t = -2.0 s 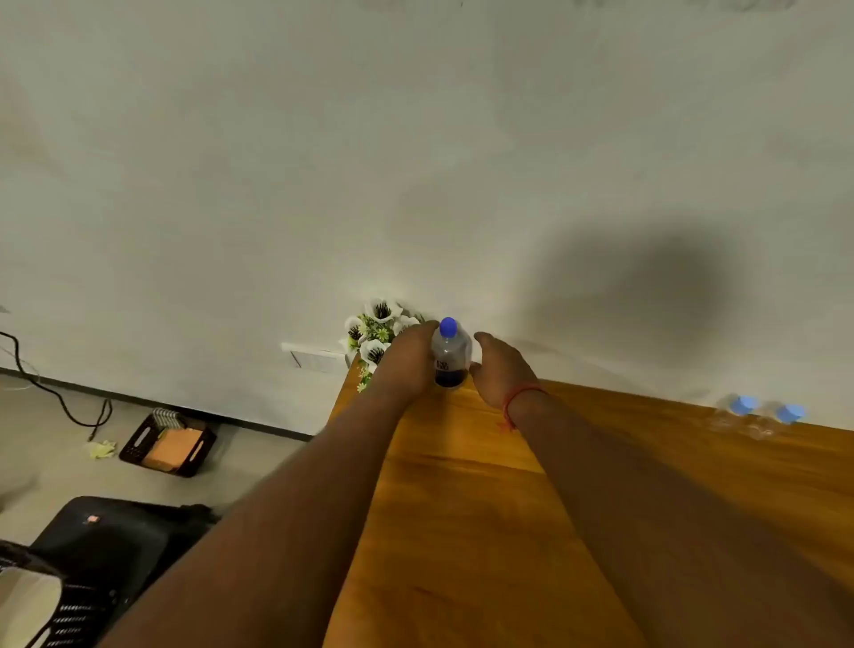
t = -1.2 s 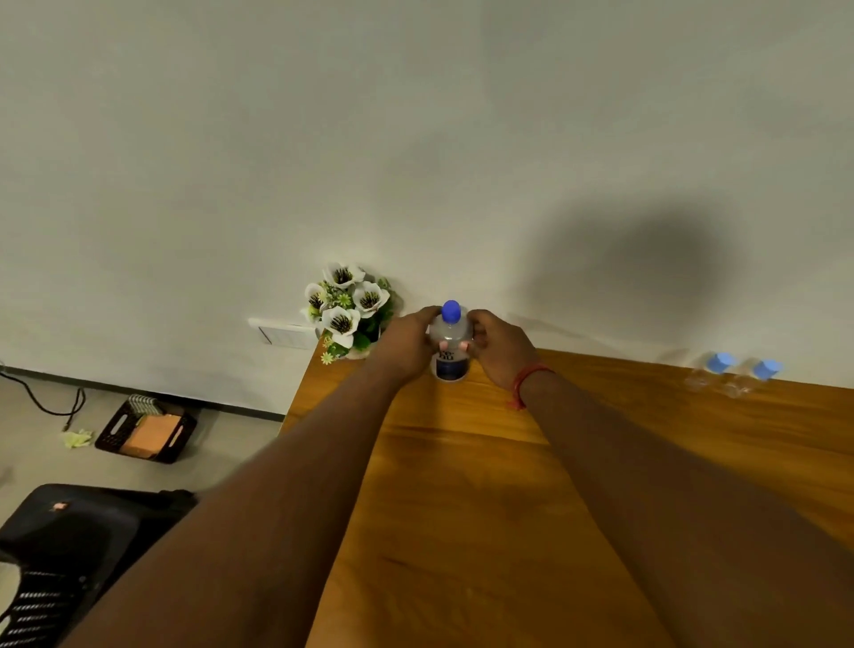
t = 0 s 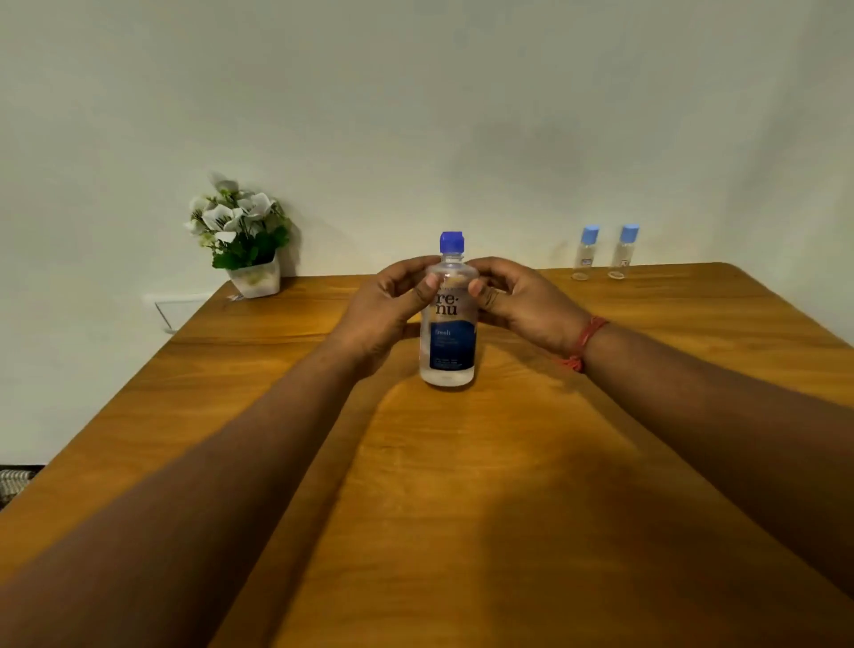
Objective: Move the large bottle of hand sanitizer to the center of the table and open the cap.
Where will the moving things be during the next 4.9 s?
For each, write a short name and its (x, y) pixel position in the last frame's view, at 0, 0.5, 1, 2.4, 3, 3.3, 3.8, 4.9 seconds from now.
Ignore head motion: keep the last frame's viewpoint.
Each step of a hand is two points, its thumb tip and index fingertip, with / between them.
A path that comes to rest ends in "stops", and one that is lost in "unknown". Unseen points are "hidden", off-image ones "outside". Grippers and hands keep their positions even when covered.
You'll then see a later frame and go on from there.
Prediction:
large clear bottle with blue label: (450, 323) (453, 474) (428, 545) (403, 554) (401, 563) (389, 579) (392, 583) (393, 570)
dark blue bottle cap: (452, 242) (449, 348) (412, 398) (392, 431) (380, 442) (373, 455) (373, 445) (378, 436)
left hand: (437, 281)/(438, 264) (432, 417)/(436, 362) (393, 481)/(430, 438) (372, 511)/(420, 444) (382, 483)/(419, 431) (372, 502)/(411, 453) (365, 505)/(417, 447) (368, 494)/(410, 438)
right hand: (468, 285)/(459, 272) (472, 424)/(458, 370) (450, 496)/(445, 420) (384, 443)/(360, 412) (369, 458)/(341, 422) (377, 465)/(325, 443) (351, 476)/(355, 427) (343, 466)/(370, 408)

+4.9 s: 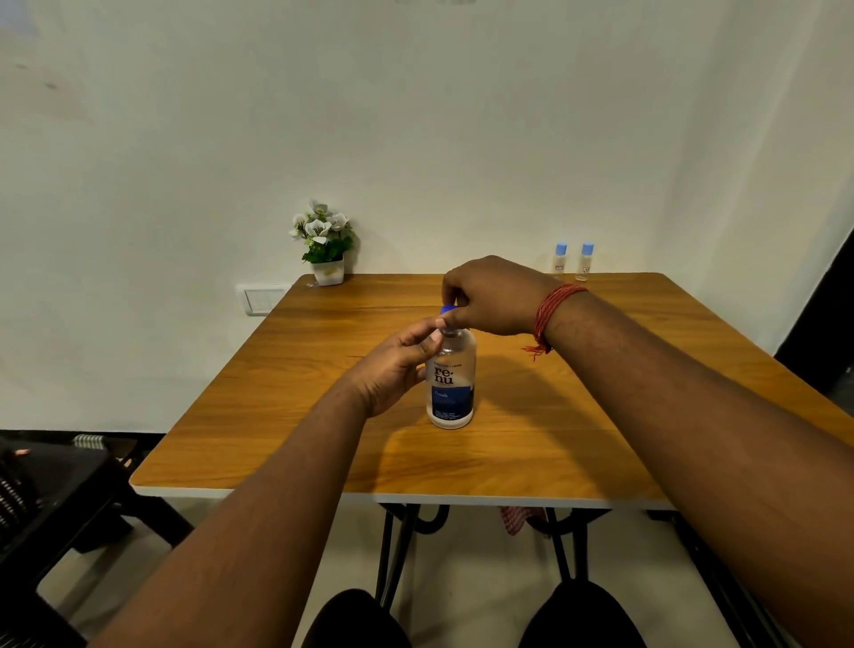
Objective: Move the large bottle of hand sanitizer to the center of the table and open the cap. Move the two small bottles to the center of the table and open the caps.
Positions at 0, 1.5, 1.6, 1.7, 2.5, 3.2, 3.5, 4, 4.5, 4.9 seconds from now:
dark blue bottle cap: (448, 311) (496, 306) (511, 322) (512, 349) (354, 421) (349, 410) stops
left hand: (445, 333)/(459, 319) (446, 334)/(460, 322) (443, 335)/(459, 323) (443, 336)/(457, 324) (319, 350)/(332, 348) (326, 362)/(318, 346) (368, 414)/(353, 373) (564, 520)/(561, 444) (622, 435)/(601, 381) (585, 332)/(555, 310)
right hand: (437, 315)/(444, 302) (496, 314)/(490, 293) (507, 330)/(511, 313) (507, 354)/(516, 340) (347, 426)/(352, 416) (342, 435)/(361, 386) (398, 468)/(412, 448) (584, 413)/(602, 385) (582, 345)/(599, 321) (597, 314)/(614, 297)

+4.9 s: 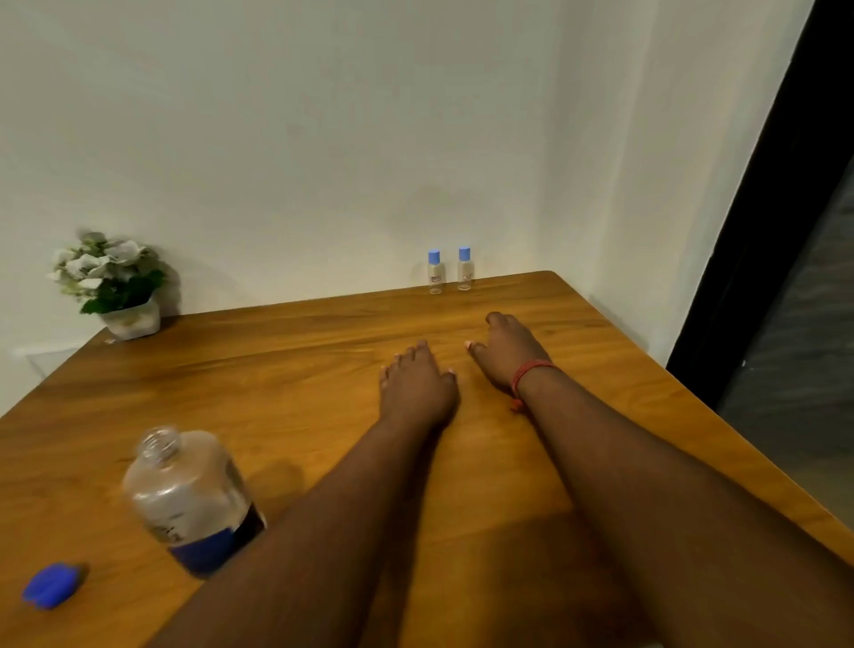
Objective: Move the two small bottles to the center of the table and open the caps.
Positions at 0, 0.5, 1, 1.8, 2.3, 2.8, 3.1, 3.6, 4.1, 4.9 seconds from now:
small clear bottle: (435, 278) (435, 278) (436, 277) (435, 372) (395, 473) (359, 519) (356, 519) (356, 523) (287, 618) outside
light blue small cap: (434, 257) (434, 257) (435, 258) (434, 340) (388, 436) (348, 484) (347, 485) (347, 490) (271, 581) outside
small clear bottle: (464, 275) (464, 275) (459, 276) (458, 371) (431, 485) (404, 543) (405, 541) (387, 570) stops
light blue small cap: (464, 254) (464, 254) (460, 256) (458, 338) (432, 434) (408, 472) (411, 469) (405, 479) stops
left hand: (452, 369)/(418, 341) (442, 294)/(415, 287) (442, 281)/(430, 277) (432, 385)/(430, 362) (396, 487)/(387, 452) (363, 538)/(349, 490) (362, 536)/(348, 486) (365, 545)/(342, 483) outside/(297, 583) outside
right hand: (467, 341)/(488, 314) (468, 288)/(486, 275) (455, 287)/(459, 278) (451, 381)/(457, 370) (424, 489)/(430, 475) (400, 531)/(408, 512) (403, 526)/(415, 501) (429, 524)/(449, 460) (321, 582)/(322, 538) outside

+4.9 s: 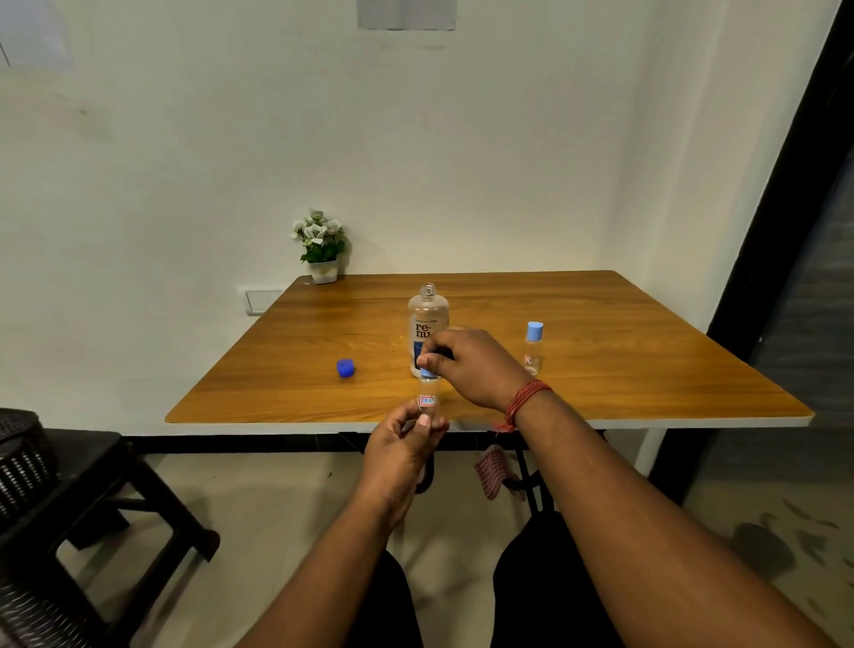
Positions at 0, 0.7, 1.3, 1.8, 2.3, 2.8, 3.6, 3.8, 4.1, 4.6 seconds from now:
small clear bottle: (427, 399) (433, 390) (431, 375) (435, 370) (438, 366) (440, 365) (438, 365) (441, 362) (466, 349) (507, 347)
light blue small cap: (427, 371) (431, 357) (433, 344) (434, 339) (439, 337) (438, 338) (442, 329) (457, 314) (512, 332) (569, 370)
left hand: (428, 418)/(436, 403) (433, 407)/(448, 392) (432, 395)/(442, 385) (434, 389)/(440, 380) (439, 387)/(442, 375) (442, 386)/(445, 376) (440, 386)/(443, 374) (445, 385)/(444, 371) (473, 370)/(468, 350) (501, 362)/(501, 351)
right hand: (419, 357)/(425, 363) (430, 350)/(420, 349) (434, 344)/(421, 334) (436, 330)/(423, 316) (438, 323)/(432, 305) (431, 326)/(436, 307) (445, 329)/(439, 317) (456, 317)/(454, 305) (507, 334)/(507, 324) (567, 370)/(565, 353)

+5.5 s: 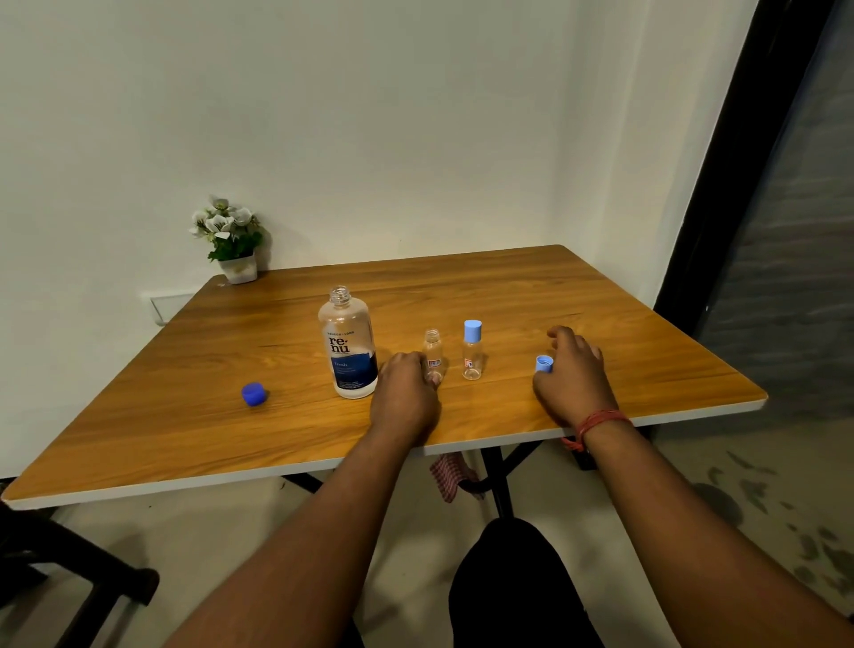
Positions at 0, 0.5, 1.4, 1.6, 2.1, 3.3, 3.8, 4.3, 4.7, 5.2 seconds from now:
small clear bottle: (472, 359) (472, 360) (398, 393) stops
light blue small cap: (472, 330) (472, 326) (401, 349) (397, 352) (389, 359) (384, 358) (385, 355) (383, 354) (384, 348) (430, 320)
left hand: (434, 374)/(429, 363) (427, 387)/(416, 362) (388, 364)/(414, 376) (386, 365)/(411, 375) (380, 366)/(405, 375) stops
right hand: (545, 372)/(549, 334) (458, 331)/(457, 316) (392, 350)/(384, 344) (373, 343)/(383, 354) (371, 343)/(376, 348) (373, 343)/(384, 338) (377, 339)/(385, 327) (381, 341)/(385, 328) (376, 344)/(385, 326) (434, 319)/(435, 311)

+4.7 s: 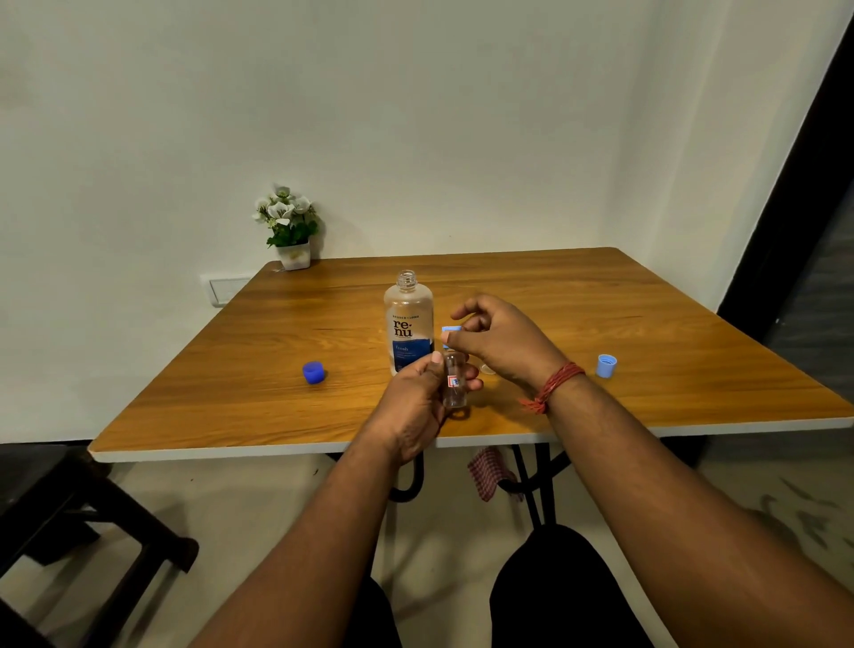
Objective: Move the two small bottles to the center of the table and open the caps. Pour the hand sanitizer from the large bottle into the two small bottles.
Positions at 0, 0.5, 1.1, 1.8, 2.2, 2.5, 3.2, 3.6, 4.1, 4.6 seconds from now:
small clear bottle: (454, 379) (456, 376) (551, 364) (551, 348) (551, 347) stops
light blue small cap: (451, 334) (499, 309) (618, 371) (623, 381) stops
left hand: (439, 354)/(468, 360) (441, 353)/(467, 358) (545, 344)/(562, 341) (542, 333)/(558, 327) (540, 333)/(555, 325) (539, 333)/(553, 323) (501, 360)/(505, 346) (368, 309)/(357, 301) (414, 297)/(417, 278) (424, 306)/(423, 282)
right hand: (443, 329)/(451, 312) (502, 308)/(504, 300) (612, 373)/(614, 357) (625, 388)/(630, 364) (623, 389)/(629, 359) (619, 393)/(630, 354) (558, 367)/(565, 335) (495, 353)/(514, 325) (490, 368)/(490, 353) (485, 363)/(485, 352)

